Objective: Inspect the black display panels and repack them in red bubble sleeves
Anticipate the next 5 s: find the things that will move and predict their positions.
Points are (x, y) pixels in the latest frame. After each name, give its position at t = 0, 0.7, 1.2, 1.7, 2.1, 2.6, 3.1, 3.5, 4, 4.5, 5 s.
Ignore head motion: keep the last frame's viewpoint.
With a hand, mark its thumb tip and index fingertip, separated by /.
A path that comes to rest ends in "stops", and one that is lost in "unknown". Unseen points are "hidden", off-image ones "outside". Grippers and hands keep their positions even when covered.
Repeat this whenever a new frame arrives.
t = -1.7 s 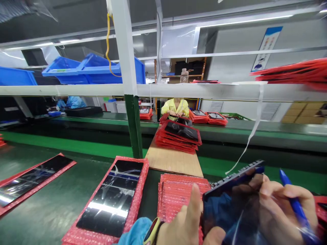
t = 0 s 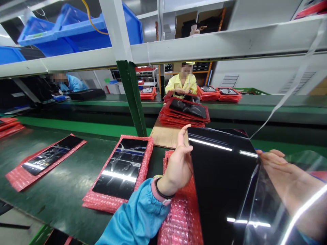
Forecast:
black display panel: (230, 194) (230, 191) (232, 187) (210, 195) (196, 204) (199, 209) (161, 192) (122, 171) (124, 167) stops
red bubble sleeve: (181, 204) (181, 204) (181, 204) (181, 204) (181, 204) (199, 222) (160, 204) (121, 178) (122, 173) stops
blue pen: hidden (305, 176) (305, 179) (257, 176) (233, 182) (233, 188) (243, 176) (232, 165) (274, 195) (254, 222) (252, 222)
left hand: (194, 148)/(189, 125) (193, 144)/(189, 125) (192, 144)/(189, 125) (172, 153)/(166, 139) (165, 189)/(166, 179) (175, 184)/(169, 184) (149, 173)/(152, 158) (114, 163)/(117, 153) (111, 150)/(107, 143) (167, 197)/(171, 184) (166, 189)/(167, 176)

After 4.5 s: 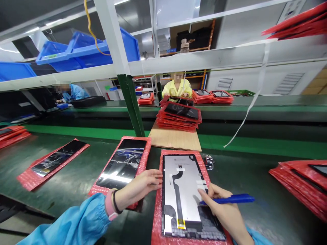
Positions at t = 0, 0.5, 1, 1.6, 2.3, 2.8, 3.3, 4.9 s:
black display panel: (185, 192) (185, 192) (188, 191) (192, 159) (192, 144) (200, 137) (205, 147) (217, 145)
blue pen: (229, 199) (229, 200) (234, 196) (292, 190) (258, 168) (252, 159) (258, 170) (262, 182)
left hand: (161, 184)/(164, 174) (160, 178)/(162, 169) (182, 183)/(183, 172) (177, 144)/(175, 132) (176, 133)/(174, 125) (180, 146)/(192, 140) (201, 180)/(209, 184) (170, 129)/(170, 130)
right hand: (199, 189)/(215, 203) (200, 193)/(215, 206) (208, 183)/(215, 199) (248, 157)/(231, 150) (213, 147)/(216, 145) (230, 139)/(218, 130) (236, 155)/(211, 151) (236, 164)/(215, 146)

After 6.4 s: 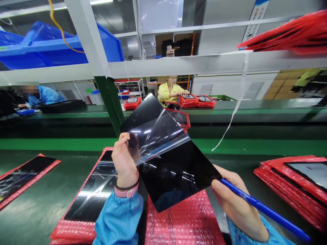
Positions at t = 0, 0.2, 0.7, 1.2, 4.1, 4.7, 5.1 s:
black display panel: (168, 154) (165, 152) (179, 169) (178, 169) (212, 188) (207, 188) (205, 191)
blue pen: (261, 206) (265, 205) (255, 203) (227, 193) (264, 161) (249, 156) (264, 169)
left hand: (127, 138)/(127, 140) (126, 138)/(126, 141) (138, 147)/(146, 148) (148, 151)/(146, 151) (188, 191)/(178, 142) (171, 154)/(171, 132) (175, 156)/(170, 132)
right hand: (211, 180)/(202, 166) (215, 177)/(205, 168) (205, 176)/(202, 164) (194, 183)/(208, 152) (237, 161)/(256, 153) (236, 159)/(249, 151) (229, 154)/(237, 150)

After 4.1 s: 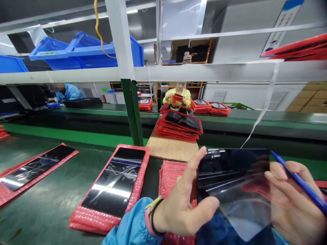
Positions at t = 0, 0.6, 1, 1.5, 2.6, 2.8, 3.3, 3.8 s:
black display panel: (236, 201) (227, 200) (224, 203) (222, 203) (233, 203) (231, 204) (193, 217) (189, 218)
blue pen: (299, 181) (278, 172) (295, 190) (286, 183) (312, 194) (307, 197) (240, 184) (226, 180)
left hand: (214, 199)/(201, 148) (192, 159)/(191, 137) (194, 162)/(188, 137) (192, 164)/(186, 137) (204, 171)/(212, 155) (200, 166)/(206, 151) (176, 180)/(173, 170) (170, 185)/(161, 166)
right hand: (263, 176)/(288, 171) (261, 174)/(277, 167) (251, 167)/(261, 164) (246, 166)/(257, 162) (261, 172)/(291, 157) (254, 168)/(275, 155) (225, 171)/(225, 168) (214, 170)/(211, 166)

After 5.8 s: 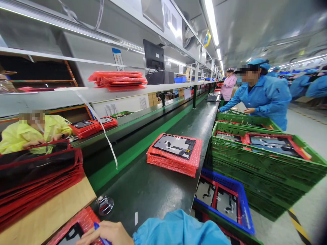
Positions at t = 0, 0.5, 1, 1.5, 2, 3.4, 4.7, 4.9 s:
black display panel: (69, 240) (69, 240) (69, 240) (69, 240) (69, 240) outside (21, 242) (23, 238)
blue pen: (102, 235) (112, 244) (110, 236) outside (111, 238) (107, 196) (86, 198) (89, 200)
right hand: outside outside (86, 242)/outside outside outside (69, 211)/(83, 210) (69, 193)/(52, 219) unknown

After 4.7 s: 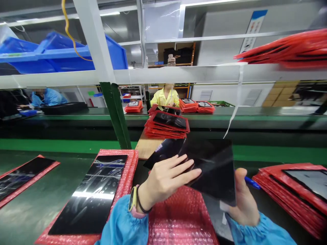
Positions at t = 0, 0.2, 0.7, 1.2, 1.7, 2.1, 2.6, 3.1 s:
black display panel: (197, 167) (201, 167) (213, 162) (191, 159) (178, 151) (174, 150) (170, 164) (176, 173)
blue pen: (250, 182) (254, 187) (263, 202) (244, 200) (223, 208) (233, 203) (258, 215) (252, 203)
left hand: (183, 175)/(199, 173) (191, 184)/(208, 180) (173, 158)/(172, 164) (147, 146)/(146, 143) (138, 144)/(137, 143) (136, 141)/(136, 143) (132, 143)/(131, 146) (140, 145)/(142, 152)

